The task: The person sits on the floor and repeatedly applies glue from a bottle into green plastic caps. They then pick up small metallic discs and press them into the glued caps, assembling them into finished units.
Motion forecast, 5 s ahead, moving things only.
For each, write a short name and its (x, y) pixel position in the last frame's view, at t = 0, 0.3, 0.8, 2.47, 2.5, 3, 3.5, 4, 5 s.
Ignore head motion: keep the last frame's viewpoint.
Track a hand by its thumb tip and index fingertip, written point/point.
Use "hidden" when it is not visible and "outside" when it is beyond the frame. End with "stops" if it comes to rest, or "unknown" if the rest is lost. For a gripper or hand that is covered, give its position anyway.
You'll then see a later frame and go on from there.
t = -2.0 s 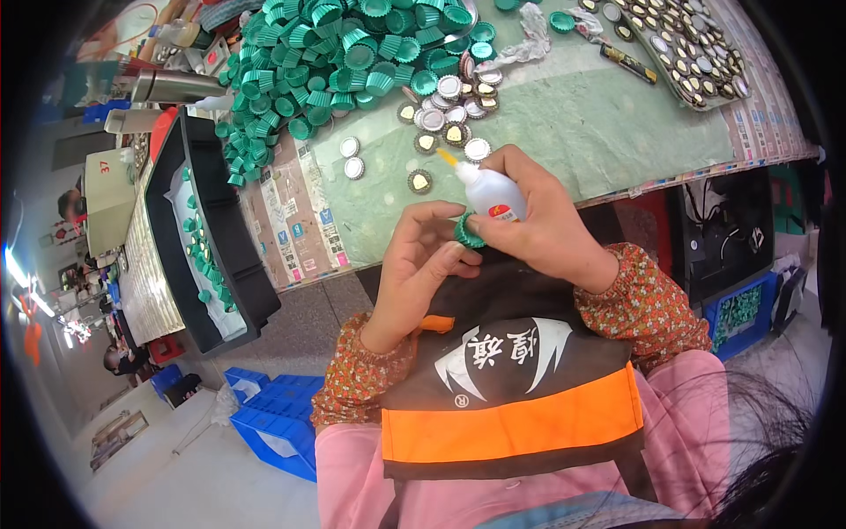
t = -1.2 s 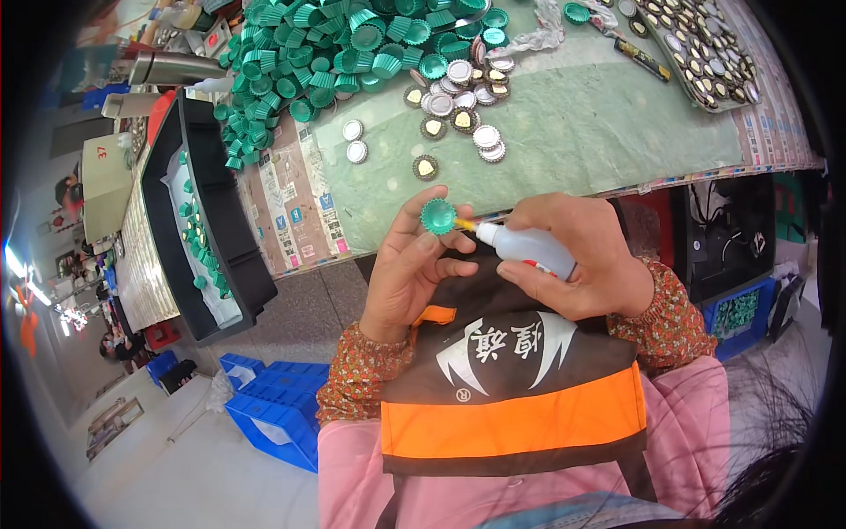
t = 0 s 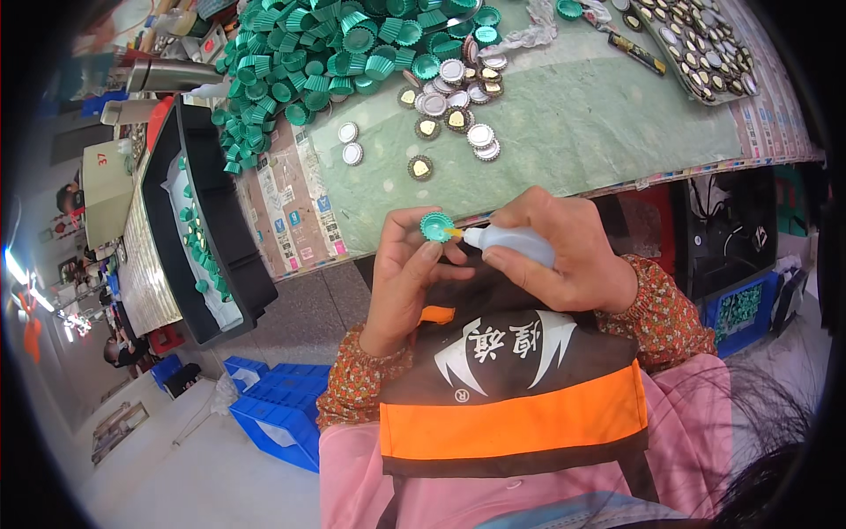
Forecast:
white glue bottle with yellow nozzle: (516, 246) (551, 181) (590, 121) (599, 74) stops
green fluted plastic cap: (436, 226) (412, 221) (405, 213) (422, 219) (425, 219) (437, 219) (440, 222) (443, 227) (456, 235)
brown and silver disc with gold heart: (457, 119) (457, 119) (457, 119) (535, 154) (534, 154) (535, 155) (462, 220) (451, 231) (456, 241)
left hand: (438, 245)/(431, 213) (426, 239)/(403, 205) (418, 229)/(389, 195) (406, 233)/(424, 194) (410, 233)/(429, 194) (428, 235)/(435, 192) (431, 238)/(438, 198) (440, 248)/(443, 206) (454, 243)/(455, 221)
right hand: (497, 257)/(506, 228) (539, 181)/(540, 156) (582, 120)/(582, 99) (542, 148)/(539, 136) (542, 146)/(540, 133) (549, 167)/(548, 142) (481, 237)/(473, 200) (471, 248)/(459, 213) (470, 254)/(481, 231)

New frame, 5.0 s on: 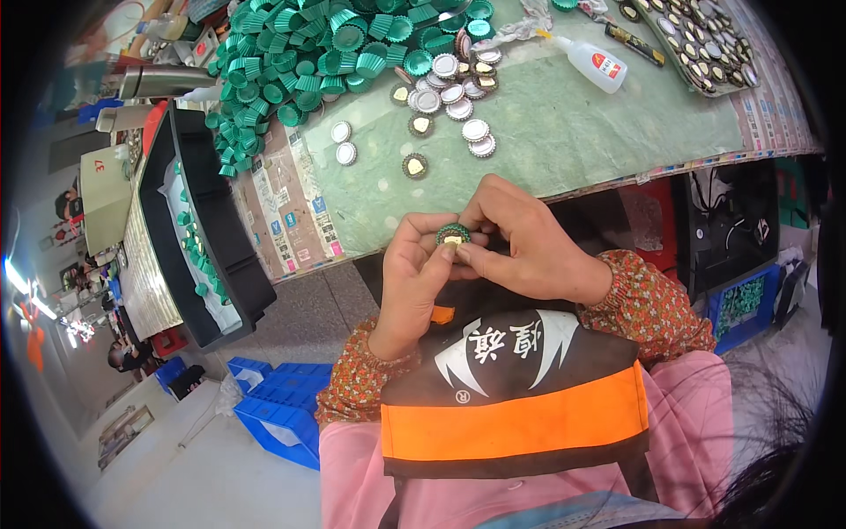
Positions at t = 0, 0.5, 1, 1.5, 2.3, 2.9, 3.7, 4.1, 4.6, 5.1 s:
white glue bottle with yellow nozzle: (596, 65) (596, 65) (596, 65) (586, 61) (482, 163) (483, 174) (506, 256) (504, 256) (505, 251) (551, 183)
green fluted plastic cap: (452, 234) (448, 234) (406, 222) hidden hidden hidden hidden hidden hidden hidden
green fluted plastic cap: (290, 115) (290, 115) (290, 115) (290, 115) (401, 179) (441, 206) (427, 217) (430, 222) (439, 225) (409, 219)
brown and silver disc with gold heart: (452, 241) (450, 242) (408, 230) hidden hidden hidden hidden hidden hidden hidden
left hand: (450, 242)/(451, 220) (448, 239)/(445, 221) (394, 227)/(400, 212) (249, 188)/(249, 170) (397, 180)/(392, 161) (429, 218)/(443, 186) (417, 233)/(425, 186) (423, 236)/(427, 192) (423, 236)/(439, 205) (421, 240)/(396, 203)
right hand: (466, 253)/(477, 230) (468, 239)/(475, 226) (463, 229)/(466, 208) (587, 76)/(590, 35) (464, 198)/(460, 143) (465, 195)/(469, 163) (485, 266)/(497, 237) (483, 267)/(494, 239) (483, 262)/(497, 234) (531, 183)/(536, 157)

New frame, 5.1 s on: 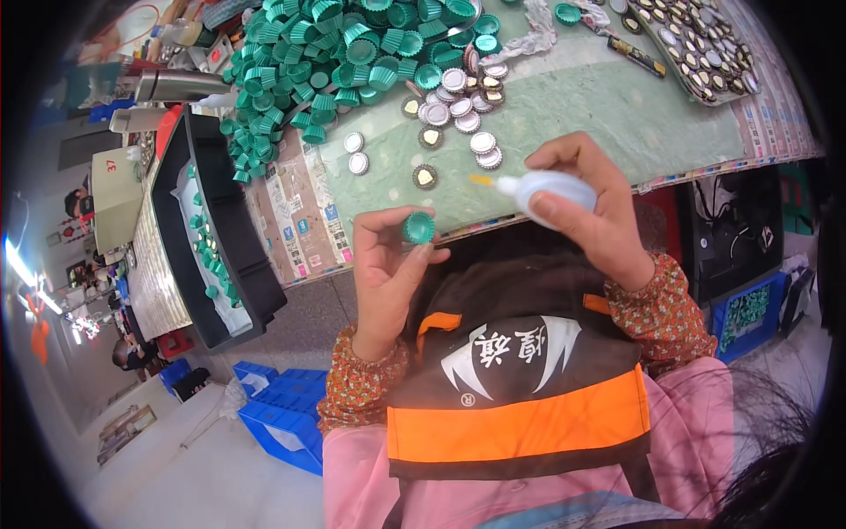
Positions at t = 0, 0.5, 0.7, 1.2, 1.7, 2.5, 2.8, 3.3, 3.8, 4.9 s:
white glue bottle with yellow nozzle: (553, 193) (604, 96) (600, 78) (597, 70) stops
green fluted plastic cap: (418, 227) (397, 217) (386, 210) (391, 213) (400, 224) (423, 226) (429, 227) (439, 229) (445, 237) (456, 242)
brown and silver disc with gold heart: (482, 143) (482, 143) (482, 143) (482, 143) (525, 144) (531, 140) (530, 144) (463, 225) (451, 239) (456, 248)
left hand: (429, 248)/(406, 212) (405, 237)/(385, 194) (386, 231)/(380, 187) (387, 234)/(387, 193) (392, 243)/(396, 200) (410, 240)/(423, 202) (416, 241)/(427, 201) (422, 241)/(439, 202) (436, 246)/(448, 210) (456, 248)/(453, 229)
right hand: (534, 194)/(539, 168) (596, 98)/(598, 79) (594, 81)/(597, 62) (535, 136)/(527, 108) (533, 140)/(529, 131) (547, 156)/(544, 131) (545, 156)/(539, 131) (484, 242)/(474, 205) (476, 255)/(454, 218) (470, 256)/(481, 242)

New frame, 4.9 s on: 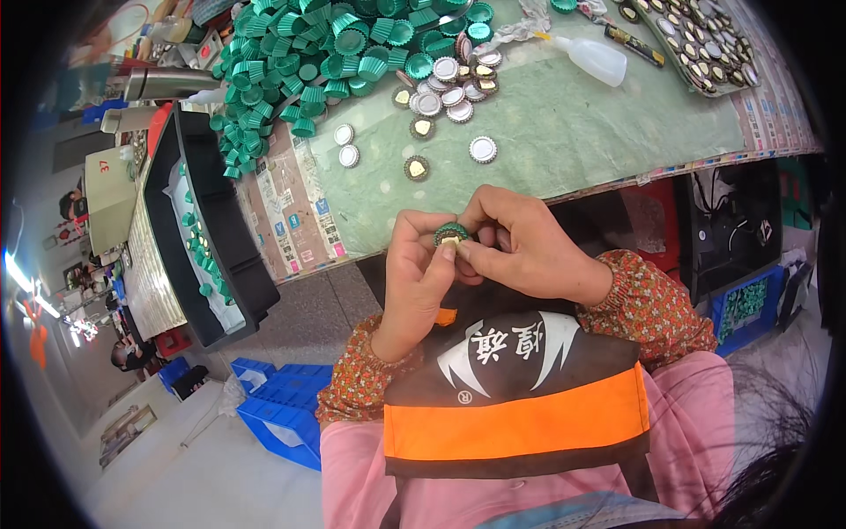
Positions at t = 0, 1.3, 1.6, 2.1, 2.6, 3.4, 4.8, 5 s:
white glue bottle with yellow nozzle: (596, 60) (586, 56) (581, 53) (470, 163) (485, 158) (512, 255) (600, 88) (593, 64)
green fluted plastic cap: (303, 128) (303, 128) (302, 128) (434, 188) (435, 193) (434, 217) (398, 205) (376, 197)
left hand: (451, 241)/(447, 221) (216, 231)/(220, 194) (303, 139)/(292, 123) (437, 191)/(431, 167) (427, 206)/(437, 173) (425, 235)/(428, 188) (412, 225)/(379, 198) (395, 218)/(354, 188)
right hand: (466, 248)/(477, 234) (591, 78)/(592, 34) (592, 71)/(587, 32) (452, 198)/(459, 147) (471, 184)/(474, 151) (491, 264)/(494, 235) (591, 92)/(596, 70) (588, 71)/(591, 46)

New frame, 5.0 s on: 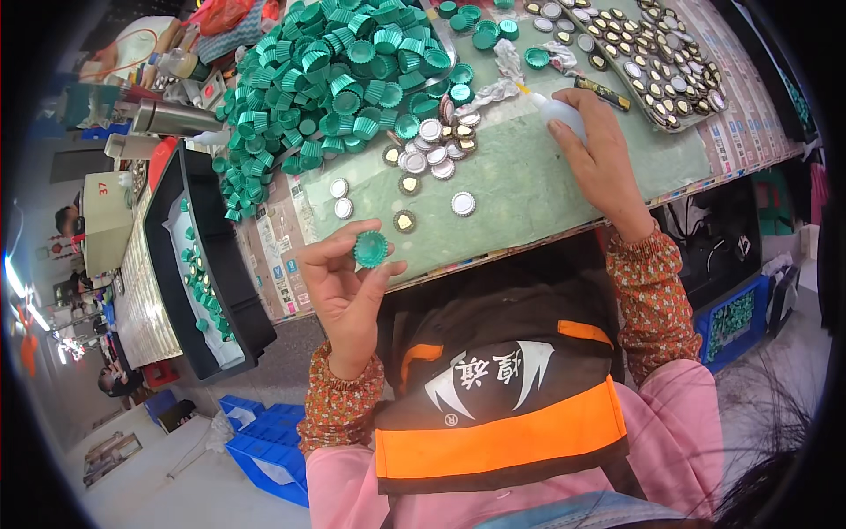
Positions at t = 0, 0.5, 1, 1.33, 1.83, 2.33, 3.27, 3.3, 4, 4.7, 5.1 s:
green fluted plastic cap: (370, 249) (359, 249) (359, 258) (320, 251) (324, 247) (367, 253) (419, 267) (419, 267) (429, 277) (433, 277) (438, 282)
brown and silver disc with gold heart: (463, 204) (463, 204) (463, 204) (463, 204) (475, 192) (505, 195) (463, 246) (455, 253) (433, 279) (433, 282) (438, 288)
left hand: (386, 267)/(351, 240) (364, 268)/(346, 233) (360, 275)/(350, 239) (306, 273)/(326, 238) (310, 266)/(331, 234) (348, 269)/(367, 234) (403, 280)/(419, 242) (404, 280)/(419, 242) (421, 287)/(428, 249) (431, 282)/(432, 263) (438, 288)/(436, 271)
right hand: (558, 124)/(561, 100) (642, 112)/(534, 87) (589, 118)/(484, 115) (480, 206)/(466, 166) (483, 196)/(480, 185) (531, 205)/(526, 191) (483, 257)/(475, 227) (474, 270)/(465, 237) (450, 293)/(435, 261) (451, 293)/(449, 271) (449, 292)/(459, 281)

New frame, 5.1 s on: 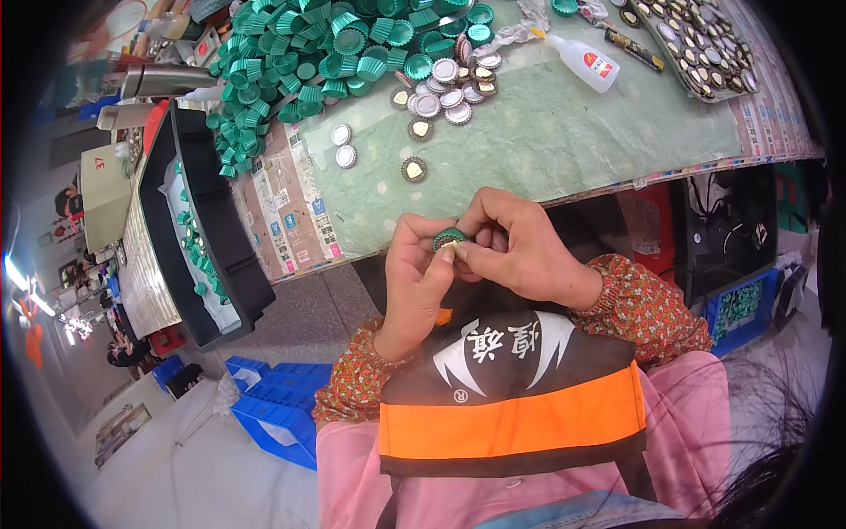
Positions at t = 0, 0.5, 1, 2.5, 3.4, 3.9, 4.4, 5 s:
white glue bottle with yellow nozzle: (588, 63) (588, 63) (595, 64) (365, 178) (424, 149) (457, 189) (496, 202) (507, 263)
green fluted plastic cap: (449, 239) (215, 232) hidden hidden hidden hidden hidden hidden
green fluted plastic cap: hidden hidden (309, 98) (339, 132) (389, 185) (442, 220) (421, 218) (426, 227)
brown and silver disc with gold heart: (449, 246) (216, 238) hidden hidden hidden hidden hidden hidden
left hand: (450, 246)/(447, 226) (214, 256)/(221, 216) (308, 112)/(300, 91) (344, 134)/(342, 116) (377, 185)/(386, 139) (415, 219)/(422, 179) (401, 229)/(427, 190) (410, 239)/(424, 196)
right hand: (462, 251)/(473, 239) (567, 118)/(571, 82) (597, 74)/(597, 41) (343, 220)/(361, 166) (405, 178)/(413, 132) (455, 206)/(451, 164) (488, 227)/(484, 175) (485, 276)/(496, 246)

